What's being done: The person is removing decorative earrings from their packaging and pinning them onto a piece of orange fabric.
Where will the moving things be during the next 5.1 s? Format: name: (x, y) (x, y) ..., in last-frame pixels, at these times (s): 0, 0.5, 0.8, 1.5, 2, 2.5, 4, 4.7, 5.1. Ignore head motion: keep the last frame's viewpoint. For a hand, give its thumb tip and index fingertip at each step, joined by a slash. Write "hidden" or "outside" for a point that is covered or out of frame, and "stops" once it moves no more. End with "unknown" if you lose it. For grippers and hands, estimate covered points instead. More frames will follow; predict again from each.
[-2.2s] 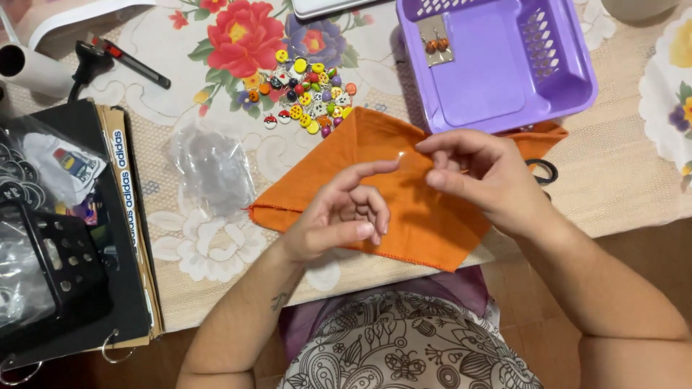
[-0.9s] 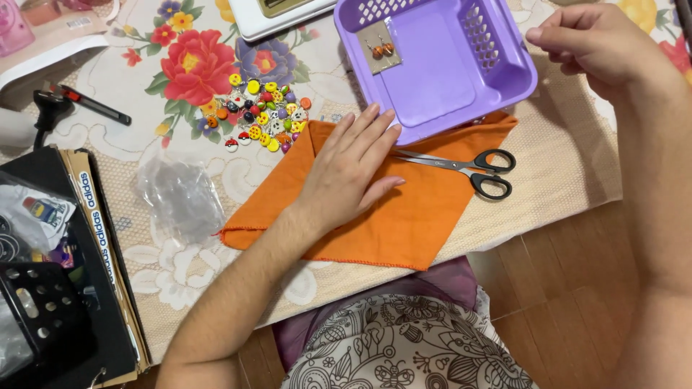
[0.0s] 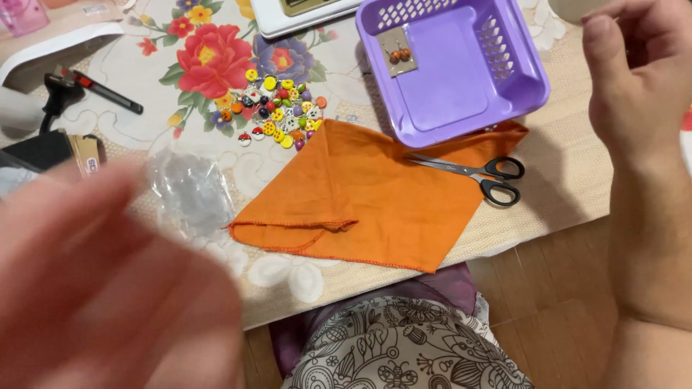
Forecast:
left hand: (318, 264)/(330, 137) (274, 219)/(272, 159) (281, 185)/(281, 148) (210, 156)/(215, 146) (205, 147)/(206, 134) (208, 143)/(208, 141) (287, 171)/(290, 165) (285, 178)/(289, 177) (288, 180)/(294, 179)
right hand: (589, 18)/(595, 21) (598, 55)/(577, 50) (500, 111)/(501, 121) (249, 115)/(247, 109) (237, 106)/(220, 106) (231, 114)/(225, 114) (343, 220)/(338, 194) (294, 180)/(292, 174) (305, 174)/(309, 174)

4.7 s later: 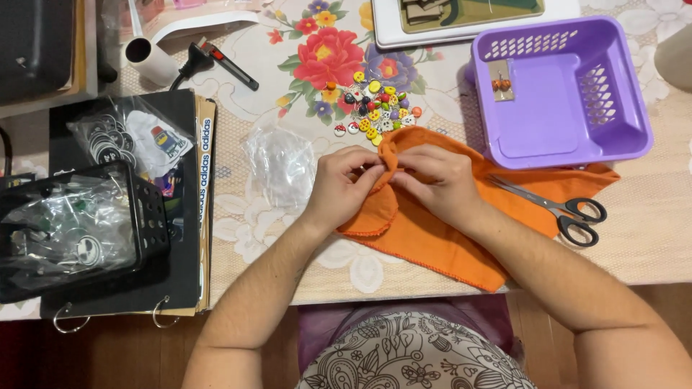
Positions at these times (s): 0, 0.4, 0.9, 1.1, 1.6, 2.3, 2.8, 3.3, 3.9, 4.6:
left hand: (381, 165)/(386, 165) (385, 167)/(391, 167) (388, 160)/(391, 159) (384, 157)/(386, 157) (387, 160)/(391, 158) (387, 160)/(390, 161) (383, 156)/(387, 154) (383, 155)/(387, 154) (389, 160)/(386, 149) (386, 161)/(389, 157)
right hand: (391, 169)/(391, 162) (399, 166)/(403, 167) (397, 167)/(398, 166) (402, 156)/(404, 153) (398, 159)/(399, 156) (402, 161)/(399, 152) (407, 160)/(408, 157) (400, 163)/(402, 152) (401, 158)/(403, 144) (387, 172)/(392, 162)

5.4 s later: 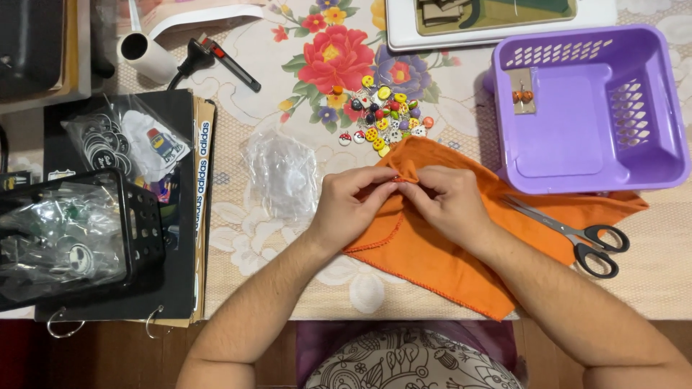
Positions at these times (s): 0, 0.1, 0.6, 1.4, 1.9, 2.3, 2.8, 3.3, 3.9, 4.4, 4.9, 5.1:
small brown cardboard earring card: hidden hidden hidden hidden hidden hidden hidden hidden hidden outside outside (413, 27)
orange button earring: hidden hidden (381, 171) (392, 180) hidden hidden hidden hidden hidden hidden hidden hidden
left hand: (391, 183)/(399, 173) (392, 181)/(395, 172) (371, 165)/(371, 161) (387, 179)/(387, 171) (400, 199)/(388, 159) (381, 173)/(390, 173) (386, 173)/(384, 169) (392, 175)/(385, 170) (389, 164)/(389, 158) outside outside (394, 42)/(409, 15)
right hand: (405, 183)/(411, 195) (405, 182)/(411, 197) (401, 184)/(409, 194) (394, 189)/(405, 187) (401, 178)/(412, 189) (395, 178)/(404, 182) (396, 179)/(404, 183) (395, 182)/(401, 191) (393, 183)/(402, 188) (399, 183)/(413, 188) (401, 180)/(423, 189) (407, 172)/(415, 183)

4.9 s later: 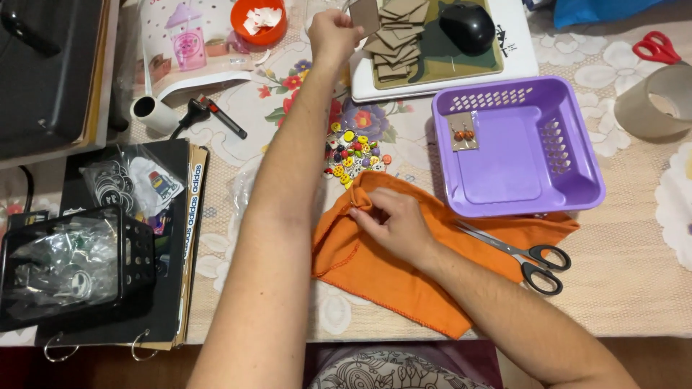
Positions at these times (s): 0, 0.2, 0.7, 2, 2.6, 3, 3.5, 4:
orange cloth: (419, 254) (415, 252) (412, 258) (410, 257) (401, 255) stops
small brown cardboard earring card: (364, 16) (358, 86) (348, 187) (347, 182) (332, 182) (329, 185) (336, 190) (348, 198)
left hand: (363, 32)/(355, 32) (344, 97)/(353, 77) (335, 202)/(343, 186) (350, 204)/(348, 193) (333, 198)/(330, 193) (332, 199)/(329, 197) (337, 204)/(337, 203) (350, 213)/(348, 213)
right hand: (354, 210)/(373, 218) (357, 203)/(366, 212) (362, 201)/(362, 206) (358, 198)/(359, 200) (349, 233)/(351, 221) (349, 214)/(341, 204) (346, 225)/(339, 220) (363, 215)/(361, 202)

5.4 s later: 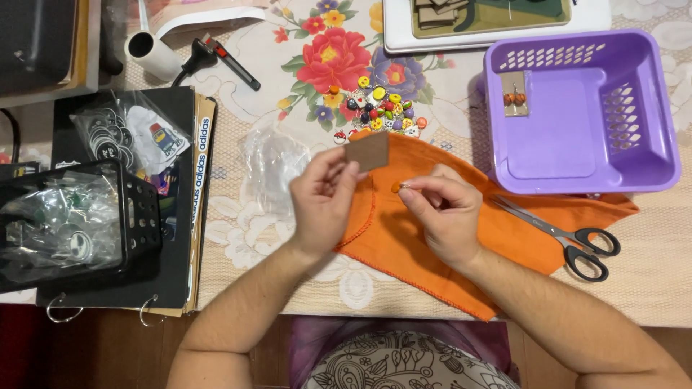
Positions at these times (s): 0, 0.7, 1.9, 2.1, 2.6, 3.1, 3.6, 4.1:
small brown cardboard earring card: (368, 152) (402, 173) (407, 170) (407, 171) (386, 162) (397, 161) (386, 180) (380, 216)
orange button earring: (397, 187) (396, 186) (399, 184) (393, 180) (381, 170) (389, 168) (380, 189) (386, 214)
left hand: (352, 166)/(350, 147) (387, 192)/(388, 178) (388, 189)/(394, 181) (385, 187)/(393, 180) (369, 168)/(367, 156) (376, 173)/(371, 159) (345, 176)/(338, 162) (335, 167)/(334, 167)
right hand: (400, 191)/(406, 182) (400, 183)/(405, 176) (402, 183)/(406, 177) (398, 185)/(403, 179) (411, 167)/(413, 155) (411, 166)/(414, 160) (406, 183)/(405, 176) (414, 179)/(415, 171)

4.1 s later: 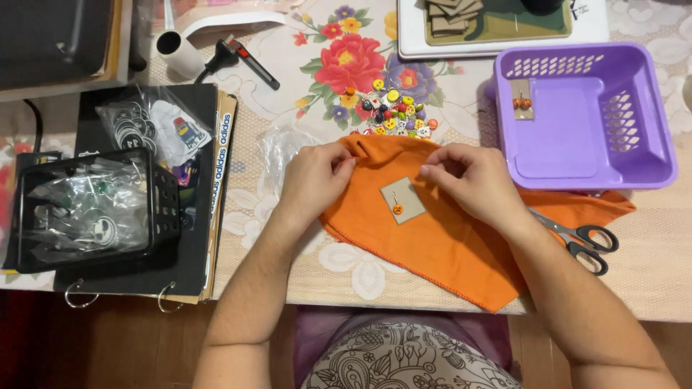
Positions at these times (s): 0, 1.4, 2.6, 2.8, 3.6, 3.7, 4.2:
orange button earring: hidden (375, 146) (360, 162) (366, 166) (388, 181) stops
left hand: (350, 163)/(348, 163) (355, 154)/(358, 139) (362, 163)/(363, 151) (367, 161)/(363, 150) (362, 154)/(354, 154) (361, 154)/(353, 155) (364, 155)/(360, 159)
right hand: (426, 176)/(427, 168) (379, 153)/(379, 144) (368, 165)/(366, 161) (354, 205)/(350, 206) (414, 207)/(419, 189) (410, 194)/(412, 181) (390, 180)/(394, 174)

